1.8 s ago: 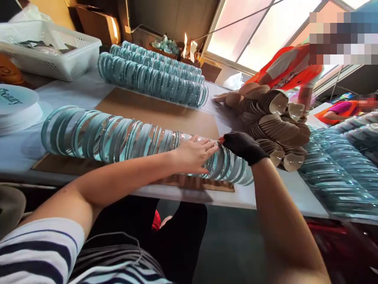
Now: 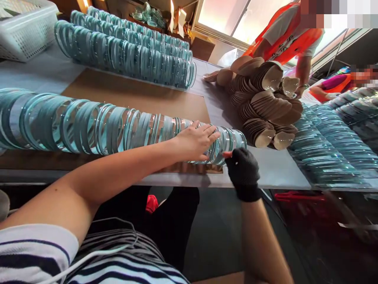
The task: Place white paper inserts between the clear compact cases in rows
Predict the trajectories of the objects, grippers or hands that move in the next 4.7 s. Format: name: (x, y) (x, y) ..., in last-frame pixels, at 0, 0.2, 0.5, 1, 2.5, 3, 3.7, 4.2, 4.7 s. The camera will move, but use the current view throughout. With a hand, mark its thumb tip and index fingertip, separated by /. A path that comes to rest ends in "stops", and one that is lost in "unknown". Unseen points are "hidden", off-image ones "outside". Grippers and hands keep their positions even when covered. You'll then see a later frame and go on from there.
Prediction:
left hand: (209, 156)/(219, 134) (208, 156)/(219, 133) (207, 153)/(217, 135) (220, 161)/(235, 140) outside outside outside outside outside
right hand: (225, 151)/(225, 157) (214, 169)/(213, 173) (209, 171)/(210, 173) (229, 123)/(230, 128) unknown

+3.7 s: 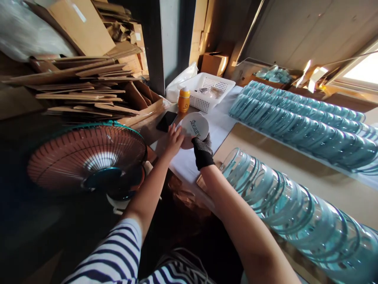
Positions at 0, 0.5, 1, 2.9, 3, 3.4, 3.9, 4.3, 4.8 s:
stack of white Sbeauty paper inserts: (193, 129) (182, 154) (185, 155) outside outside hidden hidden outside outside
left hand: (183, 136)/(182, 128) (170, 152)/(166, 139) (175, 146)/(182, 144) unknown
right hand: (194, 136)/(197, 131) (195, 166)/(191, 153) (195, 156)/(200, 144) outside unknown

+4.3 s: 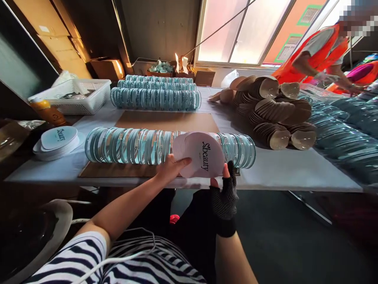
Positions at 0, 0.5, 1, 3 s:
stack of white Sbeauty paper inserts: (199, 155) (210, 154) (257, 111) (249, 116)
left hand: (192, 160)/(190, 160) (215, 160)/(212, 159) (249, 118)/(244, 113) (245, 121)/(245, 120)
right hand: (212, 177)/(222, 163) (228, 176)/(227, 166) (315, 189)/(303, 184) unknown

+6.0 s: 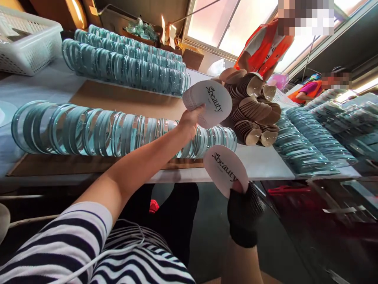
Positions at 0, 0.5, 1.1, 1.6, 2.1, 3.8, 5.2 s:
stack of white Sbeauty paper inserts: (208, 103) (207, 105) (209, 106) (194, 93) (185, 100) (170, 88) (164, 95)
white Sbeauty paper insert: (226, 170) (206, 146) hidden hidden hidden hidden hidden
white Sbeauty paper insert: hidden hidden hidden (274, 119) (193, 144) hidden hidden
left hand: (204, 104)/(202, 98) (203, 107)/(202, 103) (207, 110)/(205, 109) (191, 99)/(190, 98) (183, 102)/(182, 102) (166, 91)/(167, 89) (161, 94)/(162, 95)
right hand: (236, 182)/(235, 186) (209, 152)/(209, 154) (229, 133)/(229, 129) (248, 143)/(255, 142) (193, 151)/(198, 152) (225, 153)/(230, 150) unknown

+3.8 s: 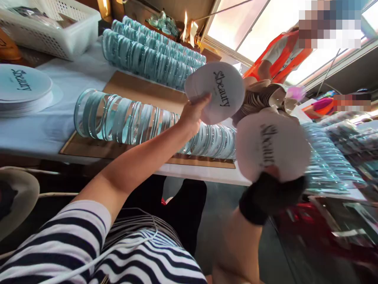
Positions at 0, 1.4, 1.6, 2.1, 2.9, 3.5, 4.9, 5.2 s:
stack of white Sbeauty paper inserts: (215, 92) (204, 97) (206, 99) (196, 97) (180, 92) (180, 96) (181, 81) (167, 77)
white Sbeauty paper insert: hidden hidden hidden (241, 96) (188, 135) hidden hidden hidden
white Sbeauty paper insert: hidden hidden hidden hidden hidden hidden (235, 102) (185, 161)
left hand: (212, 95)/(209, 93) (204, 96)/(200, 97) (205, 98)/(202, 99) (196, 95)/(195, 96) (183, 91)/(178, 91) (181, 94)/(177, 90) (180, 81)/(178, 79) (166, 75)/(162, 71)

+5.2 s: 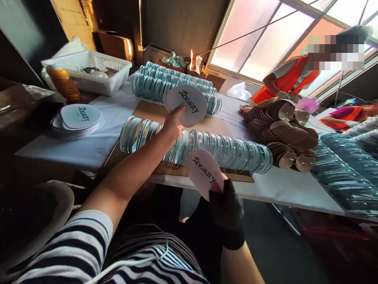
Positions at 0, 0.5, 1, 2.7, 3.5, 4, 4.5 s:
stack of white Sbeauty paper inserts: (185, 105) (186, 107) (182, 106) (186, 107) (176, 105) (164, 105) (165, 106)
white Sbeauty paper insert: (204, 174) (187, 156) (187, 143) hidden hidden hidden hidden
white Sbeauty paper insert: hidden hidden hidden hidden (243, 119) (181, 161) (182, 156)
left hand: (185, 104)/(182, 100) (188, 104)/(184, 102) (182, 104)/(180, 102) (191, 111)/(187, 102) (178, 107)/(174, 105) (166, 104)/(162, 100) (166, 106)/(162, 101)
right hand: (215, 184)/(215, 175) (191, 162)/(192, 151) (191, 156)/(189, 154) (185, 151)/(185, 157) (239, 133)/(238, 134) (189, 161)/(187, 151) (188, 162)/(186, 148)

